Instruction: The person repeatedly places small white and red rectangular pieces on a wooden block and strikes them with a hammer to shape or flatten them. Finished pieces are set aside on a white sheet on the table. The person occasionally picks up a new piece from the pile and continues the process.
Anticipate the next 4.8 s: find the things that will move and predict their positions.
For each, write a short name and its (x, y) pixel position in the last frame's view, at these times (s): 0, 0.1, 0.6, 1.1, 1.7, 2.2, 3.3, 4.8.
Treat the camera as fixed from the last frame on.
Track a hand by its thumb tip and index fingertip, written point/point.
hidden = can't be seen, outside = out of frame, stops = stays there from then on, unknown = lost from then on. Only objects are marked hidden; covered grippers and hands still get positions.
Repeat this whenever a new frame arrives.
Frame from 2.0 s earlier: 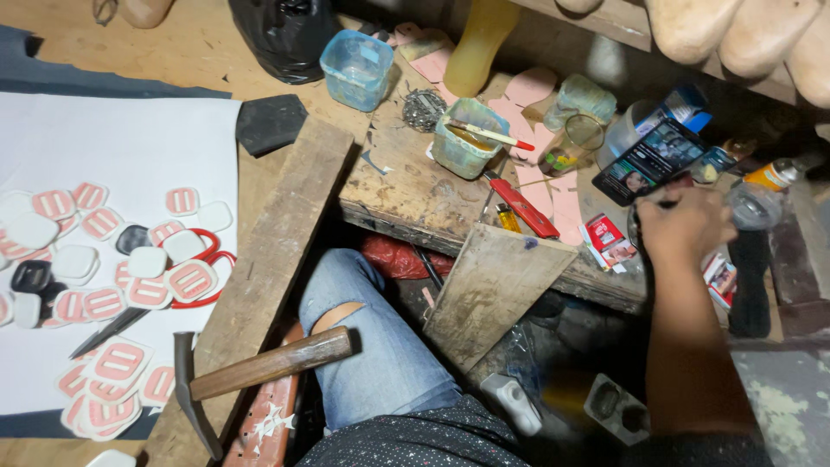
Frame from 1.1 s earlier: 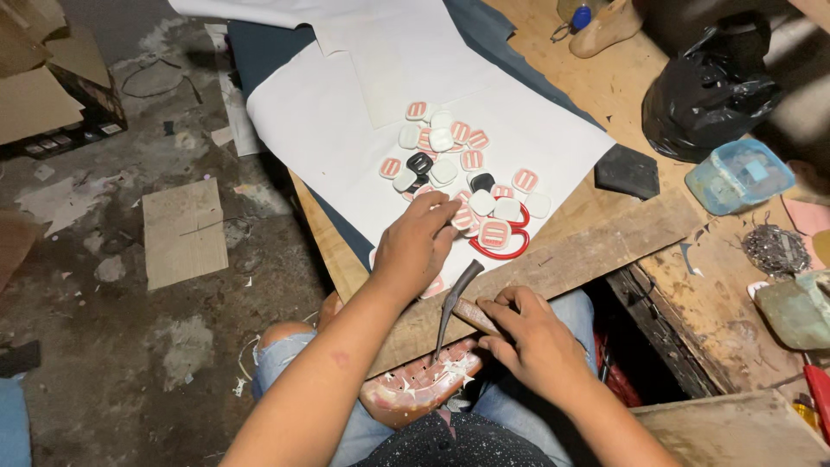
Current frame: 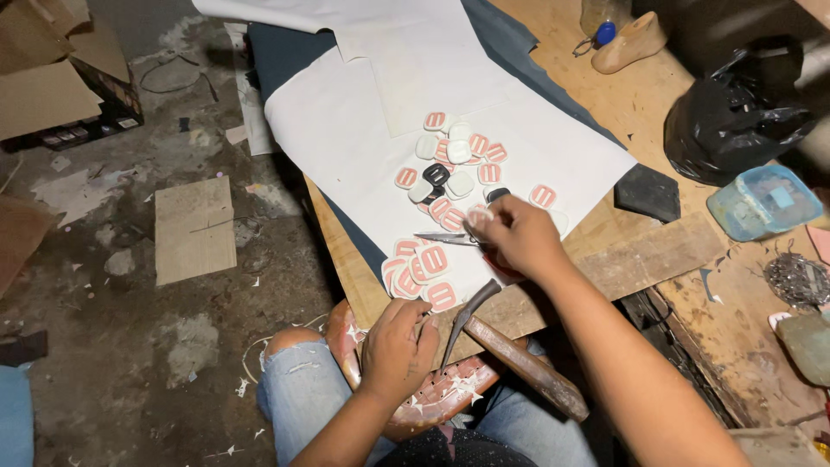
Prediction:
wooden-handled hammer: (508, 355) (508, 355) (508, 355) (508, 355) (514, 341) (469, 329) (377, 300) (373, 304)
white and red rectangular piece: hidden hidden hidden (423, 309) (378, 348) (387, 347) (389, 353) (390, 360)
left hand: (430, 323)/(428, 309) (430, 324)/(428, 310) (431, 327)/(429, 312) (430, 314)/(426, 295) (373, 348)/(379, 336) (384, 341)/(383, 332) (379, 347)/(381, 341) (376, 354)/(377, 350)
right hand: (479, 224)/(497, 210) (491, 214)/(507, 194) (503, 227)/(489, 213) (474, 263)/(457, 242) (545, 392)/(524, 322) (469, 323)/(462, 299) (401, 344)/(415, 317) (405, 346)/(419, 320)

